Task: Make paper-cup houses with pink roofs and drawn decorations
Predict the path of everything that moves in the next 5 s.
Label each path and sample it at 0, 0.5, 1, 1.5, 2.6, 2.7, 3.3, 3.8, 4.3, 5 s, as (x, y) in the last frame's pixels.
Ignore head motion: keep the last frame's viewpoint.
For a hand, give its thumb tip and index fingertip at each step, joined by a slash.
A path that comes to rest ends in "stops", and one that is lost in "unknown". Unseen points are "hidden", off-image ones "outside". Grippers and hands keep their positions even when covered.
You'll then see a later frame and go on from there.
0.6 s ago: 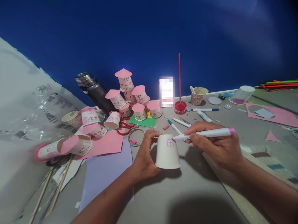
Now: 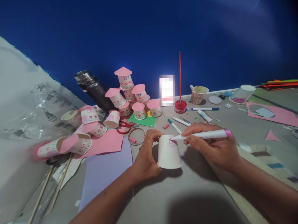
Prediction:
white marker with pink end: (203, 136) (203, 136) (205, 133) (208, 131) (204, 134) (203, 135) (204, 135) (203, 135) (202, 138) (208, 132)
right hand: (186, 136)/(183, 141) (187, 136)/(183, 141) (188, 132)/(186, 139) (191, 130)/(190, 138) (188, 134)/(185, 139) (187, 135)/(185, 140) (188, 135)/(186, 140) (188, 136)/(185, 144) (186, 139)/(184, 145) (191, 130)/(189, 136)

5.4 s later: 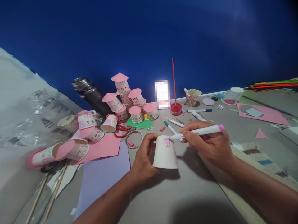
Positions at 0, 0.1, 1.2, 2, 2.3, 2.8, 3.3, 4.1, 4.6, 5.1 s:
white marker with pink end: (198, 132) (198, 132) (198, 132) (198, 134) (198, 134) (197, 135) (194, 137) (195, 139) (198, 135) (195, 138)
right hand: (183, 132)/(180, 136) (183, 133)/(181, 137) (184, 132)/(182, 137) (184, 133)/(182, 141) (183, 135)/(183, 142) (181, 136)/(180, 144) (180, 137)/(178, 145) (180, 140)/(178, 147) (184, 135)/(183, 143) (181, 138)/(178, 145)

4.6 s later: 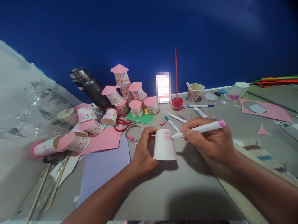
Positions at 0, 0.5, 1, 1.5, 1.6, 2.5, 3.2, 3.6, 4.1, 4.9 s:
white paper cup with pink window drawing: (164, 145) (166, 147) (165, 146) (166, 148) (166, 148) (162, 142) (153, 134) (154, 132) (165, 153) (157, 127)
white marker with pink end: (200, 129) (196, 132) (200, 128) (199, 129) (199, 129) (204, 118) (184, 127) (180, 129) (173, 138) (188, 118)
left hand: (171, 153)/(160, 132) (171, 156)/(163, 134) (170, 154)/(160, 133) (171, 156)/(162, 134) (171, 156)/(162, 134) (167, 151)/(160, 131) (151, 127)/(165, 134) (143, 125)/(163, 132) (161, 136)/(176, 162) (158, 142)/(149, 118)
right hand: (185, 130)/(183, 137) (181, 132)/(179, 139) (185, 128)/(184, 135) (183, 129)/(182, 135) (183, 129)/(181, 136) (189, 118)/(183, 117) (174, 131)/(169, 124) (171, 132)/(168, 127) (172, 161)/(158, 129) (178, 128)/(176, 112)

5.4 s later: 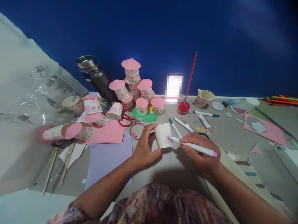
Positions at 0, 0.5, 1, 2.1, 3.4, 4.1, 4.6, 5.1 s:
white marker with pink end: (194, 146) (192, 148) (193, 147) (193, 148) (196, 147) (196, 147) (197, 145) (199, 143)
left hand: (162, 147)/(158, 125) (162, 148)/(160, 127) (163, 149)/(160, 127) (163, 149)/(160, 128) (164, 149)/(160, 128) (166, 150)/(161, 129) (168, 150)/(162, 129) (167, 152)/(161, 129)
right hand: (182, 144)/(176, 144) (181, 145)/(176, 146) (182, 145)/(176, 145) (182, 145)/(177, 145) (185, 142)/(180, 144) (185, 142)/(180, 145) (187, 140)/(182, 144) (188, 140)/(183, 143)

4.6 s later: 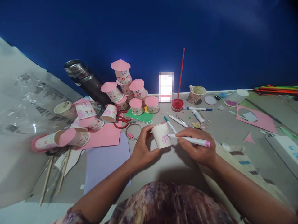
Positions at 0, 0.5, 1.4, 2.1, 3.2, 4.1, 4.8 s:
white marker with pink end: (189, 139) (191, 138) (193, 139) (187, 142) (187, 144) (188, 142) (196, 138)
left hand: (163, 148)/(156, 128) (163, 150)/(156, 128) (164, 150)/(156, 128) (163, 150)/(159, 129) (163, 151)/(159, 130) (163, 151)/(159, 129) (166, 153)/(160, 131)

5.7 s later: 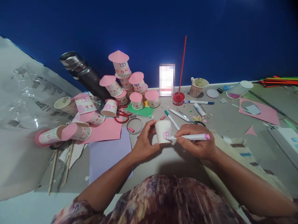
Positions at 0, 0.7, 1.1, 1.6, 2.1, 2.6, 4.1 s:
white paper cup with pink window drawing: (163, 131) (164, 131) (163, 131) (164, 131) (162, 129) (171, 134) (171, 134)
white marker with pink end: (189, 137) (191, 137) (192, 135) (192, 136) (197, 122) (196, 115) (189, 119)
pink marker cap: (163, 118) (163, 118) (163, 118) (163, 118) (163, 118) (163, 118) (170, 113)
left hand: (166, 144)/(159, 123) (165, 144)/(159, 123) (166, 144)/(159, 123) (167, 144)/(159, 123) (160, 138)/(156, 120) (167, 149)/(164, 128) (174, 111)/(170, 114)
right hand: (177, 136)/(176, 141) (179, 135)/(177, 141) (180, 134)/(178, 141) (180, 134)/(178, 140) (186, 120)/(184, 120) (187, 113)/(185, 117) (183, 118)/(178, 117)

